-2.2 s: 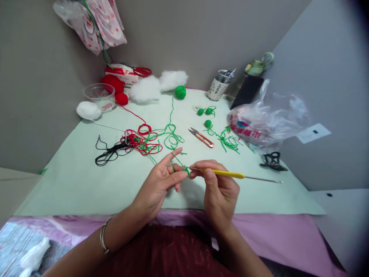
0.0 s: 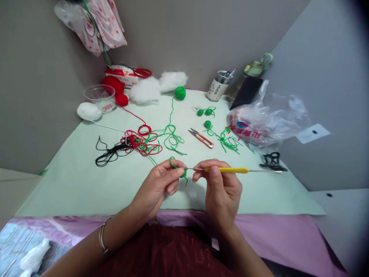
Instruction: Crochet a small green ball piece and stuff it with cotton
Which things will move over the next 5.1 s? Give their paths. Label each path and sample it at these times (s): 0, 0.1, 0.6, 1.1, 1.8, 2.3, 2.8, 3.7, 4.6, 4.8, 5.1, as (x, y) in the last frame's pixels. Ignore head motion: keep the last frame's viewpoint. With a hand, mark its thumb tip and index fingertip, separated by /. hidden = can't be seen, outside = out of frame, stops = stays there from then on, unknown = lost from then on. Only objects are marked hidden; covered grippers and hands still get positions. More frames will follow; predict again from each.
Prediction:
yellow-handled crochet hook: (231, 170) (231, 170) (227, 173) (231, 169) (231, 173) (221, 176) (219, 178) (200, 212) (194, 210) (233, 175) (220, 185)
left hand: (190, 167)/(185, 170) (189, 167)/(186, 170) (196, 172)/(192, 162) (192, 171)/(186, 167) (191, 170)/(185, 169) (193, 178)/(181, 148) (192, 179)/(181, 148) (190, 173)/(186, 156) (189, 171)/(186, 155) (189, 170)/(188, 157) (194, 173)/(187, 153)
right hand: (211, 165)/(201, 167) (212, 166)/(201, 168) (204, 167)/(196, 168) (212, 164)/(203, 164) (209, 168)/(200, 168) (195, 174)/(190, 172) (192, 175)/(189, 174) (187, 182)/(176, 177) (185, 183)/(173, 179) (205, 169)/(194, 168) (191, 175)/(184, 169)

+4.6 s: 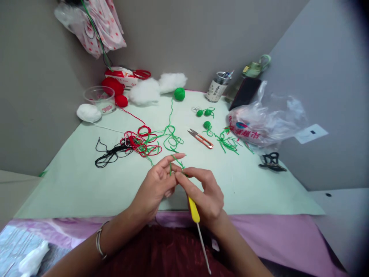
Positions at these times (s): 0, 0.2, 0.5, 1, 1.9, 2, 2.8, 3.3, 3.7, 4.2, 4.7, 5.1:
yellow-handled crochet hook: (194, 211) (233, 176) (219, 186) (221, 174) (230, 181) (231, 184) (225, 191) (232, 193) (232, 192) (232, 194) (221, 210) (228, 178)
left hand: (189, 172)/(185, 156) (189, 171)/(188, 158) (194, 174)/(187, 154) (191, 172)/(189, 161) (186, 172)/(185, 160) (186, 171)/(185, 160) (188, 172)/(185, 161) (183, 168)/(183, 162) (184, 168)/(183, 161) (184, 169)/(183, 162) (184, 170)/(182, 165) (185, 171)/(183, 162)
right hand: (185, 184)/(173, 180) (204, 170)/(194, 169) (191, 176)/(183, 170) (198, 167)/(190, 168) (204, 173)/(194, 174) (202, 176)/(194, 175) (197, 177)/(188, 177) (201, 180)/(192, 179) (202, 178)/(192, 176) (201, 181)/(191, 178) (192, 183)/(183, 182) (201, 170)/(191, 175)

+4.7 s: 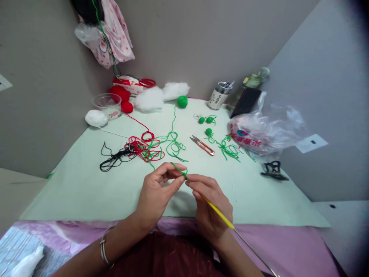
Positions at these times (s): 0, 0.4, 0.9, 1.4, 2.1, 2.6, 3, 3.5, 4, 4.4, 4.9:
yellow-handled crochet hook: (222, 216) (229, 185) (204, 221) (223, 182) (223, 179) (235, 186) (235, 181) (221, 180) (225, 198) (225, 177) (239, 191)
small green crochet piece with working yarn: (185, 175) (186, 179) (186, 179) (188, 184) (186, 181) (183, 175) (181, 171) (188, 179) (190, 180) (187, 179) (186, 179)
left hand: (187, 177)/(185, 171) (188, 177)/(186, 168) (191, 181)/(188, 165) (192, 183)/(191, 167) (194, 182)/(193, 167) (189, 172)/(190, 163) (188, 172)/(187, 160) (193, 176)/(192, 165) (193, 177)/(193, 165) (192, 178)/(189, 162) (190, 179)/(189, 166)
right hand: (195, 189)/(186, 188) (203, 177)/(194, 181) (188, 189)/(180, 182) (199, 176)/(190, 179) (203, 174)/(194, 176) (203, 177)/(193, 175) (203, 174)/(194, 173) (198, 173)/(189, 174) (197, 179)/(190, 176) (206, 173)/(198, 174) (210, 182)/(199, 184)

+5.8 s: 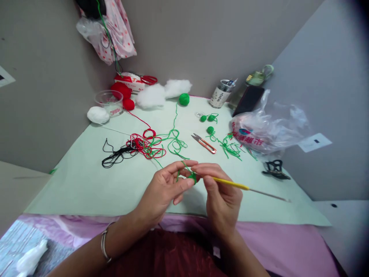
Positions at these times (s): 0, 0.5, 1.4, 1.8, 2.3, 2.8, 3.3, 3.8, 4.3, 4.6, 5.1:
yellow-handled crochet hook: (233, 184) (235, 180) (240, 195) (248, 187) (235, 173) (206, 219) (228, 196) (233, 182) (239, 192) (202, 214) (217, 203)
small green crochet piece with working yarn: (193, 177) (190, 174) (190, 175) (186, 169) (191, 176) (191, 175) (191, 175) (192, 177) (190, 176) stops
left hand: (198, 178)/(196, 161) (195, 172)/(194, 161) (192, 174)/(192, 163) (192, 169)/(191, 158) (195, 173)/(193, 159) (197, 176)/(193, 159) (198, 177)/(195, 160) (195, 174)/(196, 164) (192, 174)/(192, 162) (194, 177)/(191, 159) (198, 177)/(194, 160)
right hand: (206, 175)/(198, 175) (210, 171)/(201, 172) (207, 183)/(199, 179) (215, 177)/(206, 175) (217, 171)/(207, 173) (195, 187)/(186, 181) (198, 180)/(190, 176) (206, 172)/(198, 171) (210, 181)/(200, 177) (193, 185)/(184, 178) (195, 181)/(188, 175)

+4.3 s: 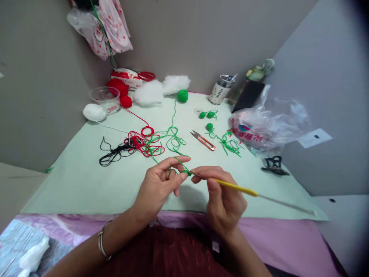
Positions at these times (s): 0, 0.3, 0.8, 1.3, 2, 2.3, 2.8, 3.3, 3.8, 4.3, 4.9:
yellow-handled crochet hook: (239, 189) (200, 211) (216, 201) (231, 179) (217, 208) (241, 183) (239, 189) (240, 177) (241, 178) (242, 182) (244, 183)
left hand: (190, 171)/(191, 159) (193, 174)/(190, 156) (196, 175)/(193, 157) (195, 172)/(195, 161) (196, 179)/(190, 157) (191, 170)/(192, 158) (190, 167)/(191, 160) (193, 170)/(192, 159) (192, 170)/(190, 168) (194, 173)/(189, 170) (194, 174)/(191, 170)
right hand: (209, 178)/(198, 174) (191, 182)/(182, 176) (194, 178)/(186, 172) (204, 170)/(196, 170) (194, 185)/(186, 178) (213, 174)/(203, 173) (206, 174)/(199, 170) (217, 172)/(207, 171) (217, 171)/(206, 172) stops

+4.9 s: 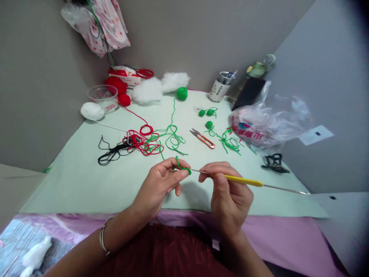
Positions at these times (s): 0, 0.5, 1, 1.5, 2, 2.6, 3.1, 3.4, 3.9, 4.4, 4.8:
yellow-handled crochet hook: (243, 181) (242, 181) (242, 182) (245, 186) (246, 183) (248, 186) (247, 186) (239, 172) (235, 167) (229, 178) (231, 167)
small green crochet piece with working yarn: (189, 172) (188, 173) (189, 176) (197, 182) (190, 175) (191, 176) (191, 176) (192, 177) (194, 182) (193, 179) (192, 177)
left hand: (192, 173)/(189, 169) (193, 173)/(190, 171) (190, 173)/(187, 174) (205, 184)/(195, 181) (195, 174)/(190, 172) (194, 173)/(188, 174) (195, 176)/(191, 162) (194, 180)/(190, 154) (199, 185)/(186, 147) (199, 183)/(180, 144) (192, 179)/(178, 143)
right hand: (216, 171)/(206, 173) (214, 172)/(204, 173) (212, 174)/(203, 176) (216, 174)/(206, 172) (218, 176)/(207, 176) (218, 175)/(206, 175) (213, 176)/(203, 178) (217, 169)/(206, 174) (219, 166)/(209, 174) (206, 173)/(197, 174) (216, 167)/(204, 171)

